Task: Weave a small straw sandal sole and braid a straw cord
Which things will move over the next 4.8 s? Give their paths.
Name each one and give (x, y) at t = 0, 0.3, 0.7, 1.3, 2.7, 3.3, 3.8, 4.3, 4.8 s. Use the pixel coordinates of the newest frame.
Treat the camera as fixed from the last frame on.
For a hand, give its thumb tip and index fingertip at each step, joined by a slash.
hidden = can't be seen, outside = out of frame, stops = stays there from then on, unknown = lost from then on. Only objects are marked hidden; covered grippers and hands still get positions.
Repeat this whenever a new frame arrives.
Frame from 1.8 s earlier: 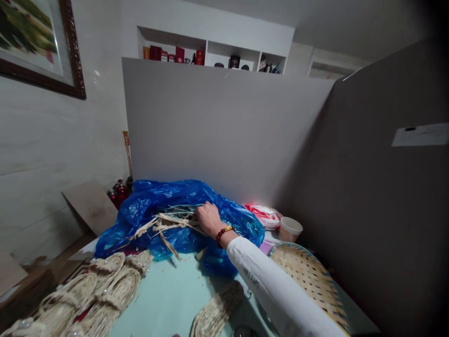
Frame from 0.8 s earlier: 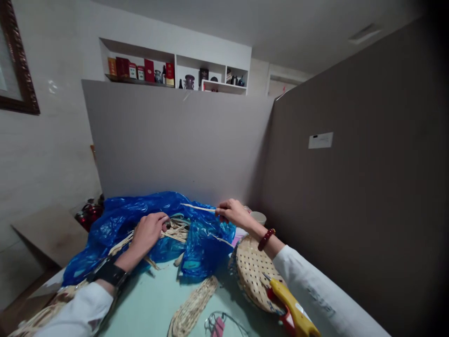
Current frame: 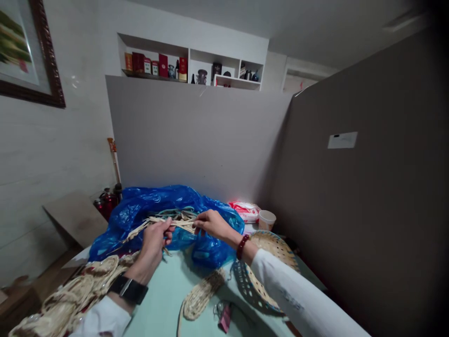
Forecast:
thin straw strand: (182, 222) (168, 216) hidden hidden hidden hidden hidden hidden hidden
bundle of dried straw strips: (172, 225) (172, 225) (158, 221) (160, 221) (151, 222) (154, 222) (158, 219) (155, 223) (166, 209)
left hand: (175, 217)/(174, 216) (167, 216)/(163, 213) (182, 236)/(179, 229) (180, 241)/(178, 231) (185, 237)/(182, 228) (178, 249)/(177, 234) (181, 242)/(178, 232) (180, 245)/(177, 236) (179, 241)/(175, 233)
right hand: (190, 228)/(191, 228) (179, 219)/(181, 214) (183, 225)/(185, 219) (185, 214)/(187, 208) (169, 233)/(169, 228) (183, 226)/(184, 220) (189, 223)/(190, 216) (183, 234)/(184, 226) (185, 220)/(187, 219)

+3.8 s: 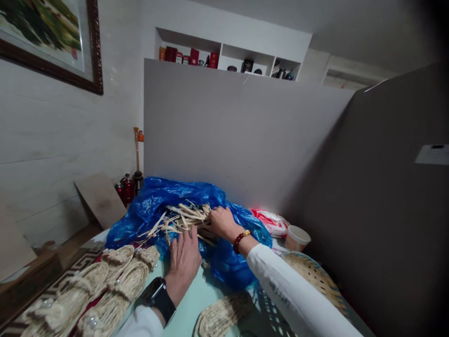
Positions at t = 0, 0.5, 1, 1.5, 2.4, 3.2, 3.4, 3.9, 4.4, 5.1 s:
long straw strand: hidden hidden hidden (194, 209) (240, 166) (222, 253) (229, 284) hidden hidden outside
bundle of dried straw strips: (184, 219) (181, 223) (191, 208) (185, 226) (186, 231) stops
left hand: (197, 244)/(194, 232) (195, 247)/(193, 236) (195, 243)/(192, 233) (194, 243)/(191, 233) (201, 239)/(198, 230) (220, 226)/(222, 219) (218, 234)/(221, 227) outside outside outside
right hand: (207, 224)/(209, 217) (199, 235)/(200, 226) (204, 221)/(205, 219) (210, 214)/(210, 209) (228, 172)/(224, 171) (231, 284)/(228, 316) (246, 333)/outside outside outside outside

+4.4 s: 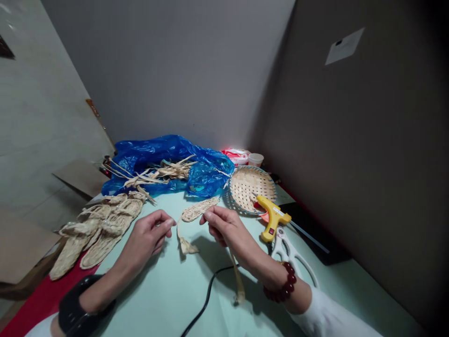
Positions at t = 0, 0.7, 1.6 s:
long straw strand: (234, 262) (237, 247) (235, 262)
left hand: (177, 219)/(172, 228) (171, 221)/(158, 240) (165, 242)/(148, 277)
right hand: (205, 213)/(202, 226) (221, 200)/(221, 210) (211, 209)/(213, 223)

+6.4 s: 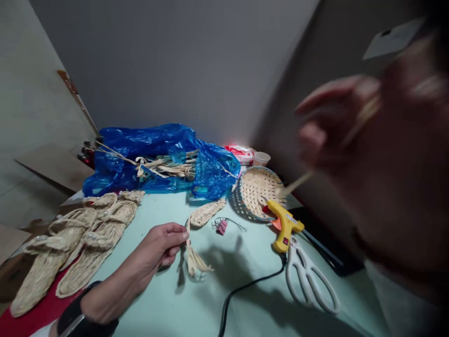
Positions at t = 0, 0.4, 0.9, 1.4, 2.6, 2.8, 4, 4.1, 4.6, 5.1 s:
small woven straw sole with braided tail: (207, 213) (218, 213) (216, 213) (218, 214) (216, 213) (217, 213) stops
long straw strand: (344, 143) (263, 290) (237, 250) (234, 247) (240, 233) (221, 263) (220, 255) (220, 255) (230, 270) (241, 289)
left hand: (192, 234)/(189, 237) (217, 240)/(210, 238) (220, 247)/(215, 239) (225, 256)/(220, 240) (219, 248)/(218, 254) (221, 252)/(219, 255) (222, 250)/(222, 250) (222, 252)/(222, 252) (222, 254)/(220, 269) (224, 258)/(222, 269)
right hand: (372, 80)/(280, 127) (222, 260)/(228, 272) (223, 257)/(225, 264) (224, 257)/(227, 267) (243, 237)/(237, 253) (226, 261)/(225, 277) (226, 258)/(223, 270) (226, 258)/(224, 271) (229, 266)/(222, 278) (221, 259)/(219, 269)

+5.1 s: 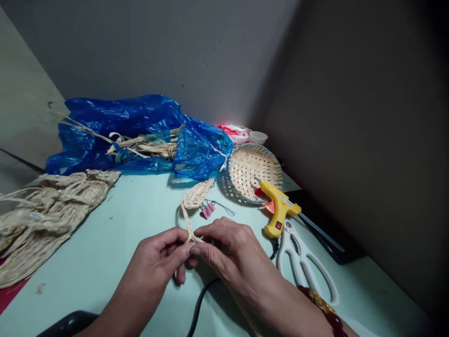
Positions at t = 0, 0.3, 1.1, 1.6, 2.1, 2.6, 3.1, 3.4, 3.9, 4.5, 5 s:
small woven straw sole with braided tail: (196, 195) (200, 197) (197, 197) (198, 199) (197, 196) (196, 197) (196, 199) (196, 198) (196, 198) (200, 202) (177, 231)
long straw strand: (217, 279) (226, 296) (220, 288) (213, 297) (216, 292) (198, 296) (197, 300) (192, 301) (182, 300) (182, 305) outside
left hand: (201, 243)/(198, 255) (201, 245)/(198, 259) (196, 245)/(197, 261) (190, 245)/(197, 254) (209, 262)/(208, 253) (193, 245)/(203, 249) (198, 254)/(205, 252) (199, 250)/(203, 249) (199, 248)/(197, 249) (203, 266)/(193, 278) (182, 287)/(172, 302)
right hand: (196, 243)/(194, 255) (198, 244)/(195, 268) (195, 245)/(185, 250) (189, 254)/(188, 262) (194, 247)/(187, 258) (205, 252)/(190, 254) (201, 251)/(194, 257) (201, 250)/(194, 253) (202, 244)/(199, 256) (230, 199)/(226, 199) (182, 223)/(184, 215)

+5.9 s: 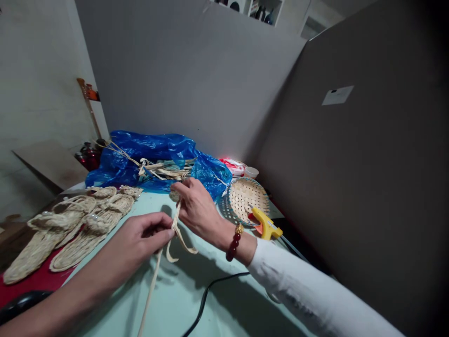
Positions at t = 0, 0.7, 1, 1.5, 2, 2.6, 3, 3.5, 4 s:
small woven straw sole with braided tail: (175, 195) (184, 209) (189, 212) stops
long straw strand: (152, 290) (185, 295) (199, 292) (203, 288) (212, 287) (223, 288) (201, 252) (200, 251) (201, 247)
left hand: (181, 231)/(176, 238) (197, 239)/(193, 254) (201, 239)/(198, 248) (204, 240)/(199, 242) (200, 241)/(194, 245) (203, 245)/(198, 255) (202, 247)/(197, 256) (202, 246)/(195, 252) (199, 241)/(196, 254)
right hand: (182, 199)/(171, 196) (194, 242)/(187, 243) (199, 243)/(194, 248) (197, 246)/(198, 252) (198, 258)/(192, 260) (200, 256)/(199, 257) (200, 245)/(201, 256) (199, 253)/(198, 261) (203, 247)/(204, 254)

